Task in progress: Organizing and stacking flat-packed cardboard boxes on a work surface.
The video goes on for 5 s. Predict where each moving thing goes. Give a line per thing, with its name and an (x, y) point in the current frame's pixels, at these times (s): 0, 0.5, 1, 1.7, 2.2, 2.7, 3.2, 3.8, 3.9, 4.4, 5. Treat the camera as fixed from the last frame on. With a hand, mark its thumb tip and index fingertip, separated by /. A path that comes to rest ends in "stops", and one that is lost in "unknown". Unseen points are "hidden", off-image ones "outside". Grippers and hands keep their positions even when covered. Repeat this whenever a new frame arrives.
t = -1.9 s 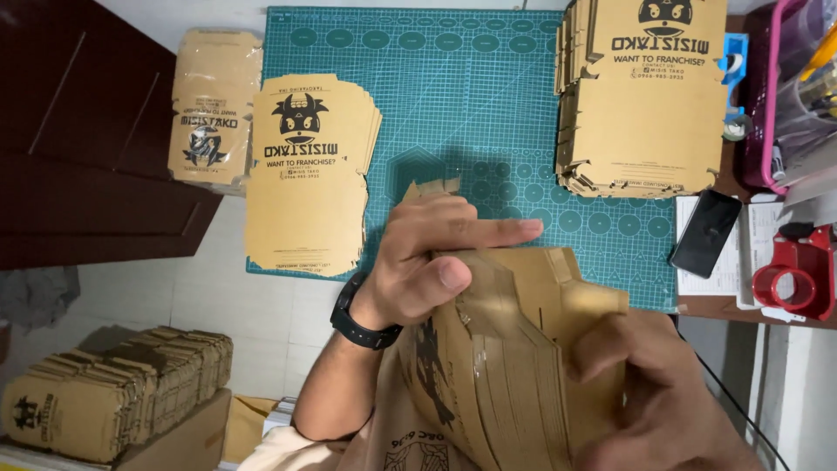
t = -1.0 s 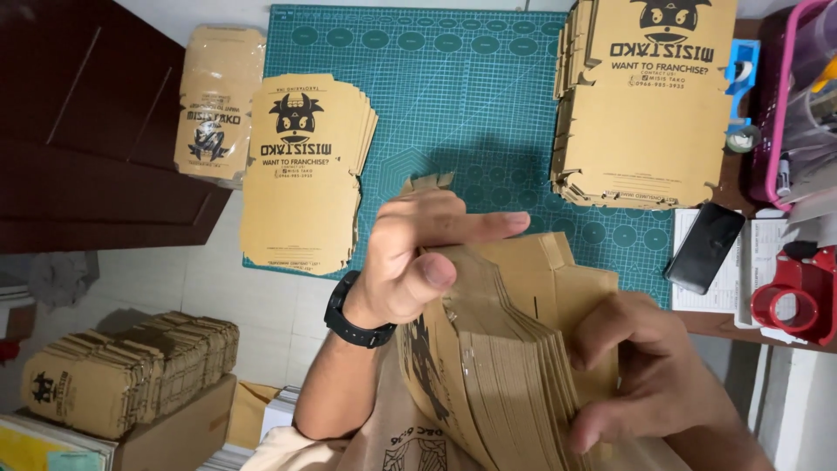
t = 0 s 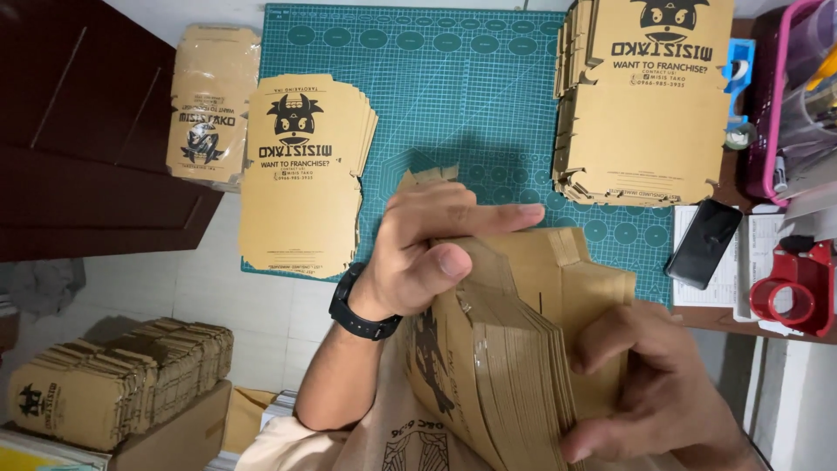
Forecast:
bundle of flat printed cardboard boxes: (510, 343) (530, 336) (514, 335) (513, 328) (510, 332) (501, 338) stops
left hand: (460, 257)/(529, 213) (472, 249)/(538, 208) (460, 247)/(528, 204) (459, 241)/(526, 200) (457, 245)/(524, 200) (446, 253)/(515, 206) (452, 255)/(521, 204) (454, 254)/(520, 203) stops
right hand: (576, 454)/(593, 378) (604, 373)/(623, 334) (573, 449)/(599, 375) (580, 417)/(597, 364) (561, 454)/(587, 386) (567, 386)/(590, 361) (553, 451)/(573, 389) (574, 392)/(591, 355) (570, 399)/(555, 382) (543, 452)/(561, 392) (522, 467)/(572, 413)

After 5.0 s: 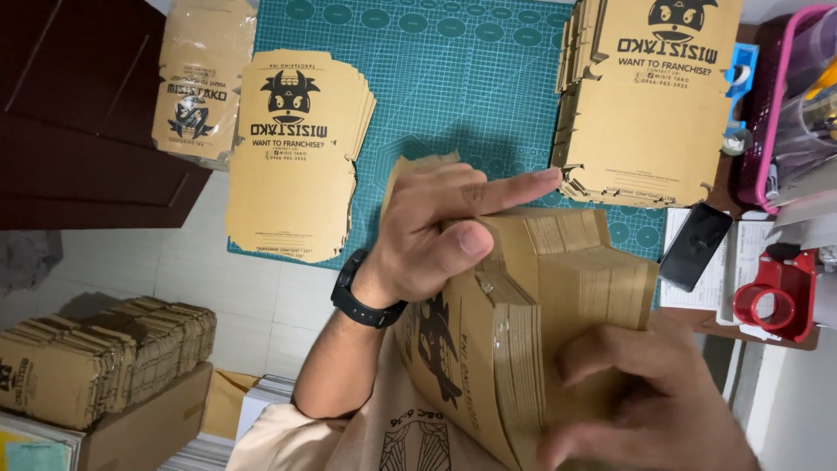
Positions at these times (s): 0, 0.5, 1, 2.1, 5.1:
bundle of flat printed cardboard boxes: (518, 327) (518, 330) (517, 327) (514, 335) (490, 216)
left hand: (480, 235)/(543, 182) (479, 238)/(542, 185) (481, 233)/(537, 179) (418, 248)/(513, 204) unknown
right hand: (526, 457)/(579, 405) (539, 436)/(574, 407) (528, 460)/(562, 390) (538, 393)/(625, 277) (619, 297)/(619, 274)

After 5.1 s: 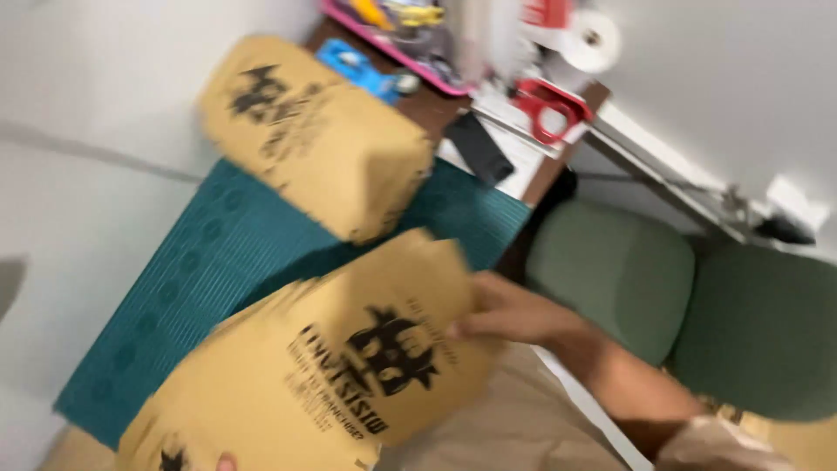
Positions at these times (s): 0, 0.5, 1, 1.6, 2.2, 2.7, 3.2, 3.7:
bundle of flat printed cardboard boxes: (337, 366) (371, 319) (363, 312) (324, 177) (334, 146) (334, 119) stops
fanned stack of flat printed cardboard boxes: (154, 447) (154, 447) (154, 447) (154, 447) (154, 447) (252, 454) (266, 418) (259, 427)
right hand: (432, 344)/(422, 316) (452, 269)/(454, 262) (478, 245)/(462, 241) (432, 201)/(419, 190) (377, 181)/(383, 190) (316, 321)/(337, 322) (126, 450)/(138, 409) outside/(130, 437)

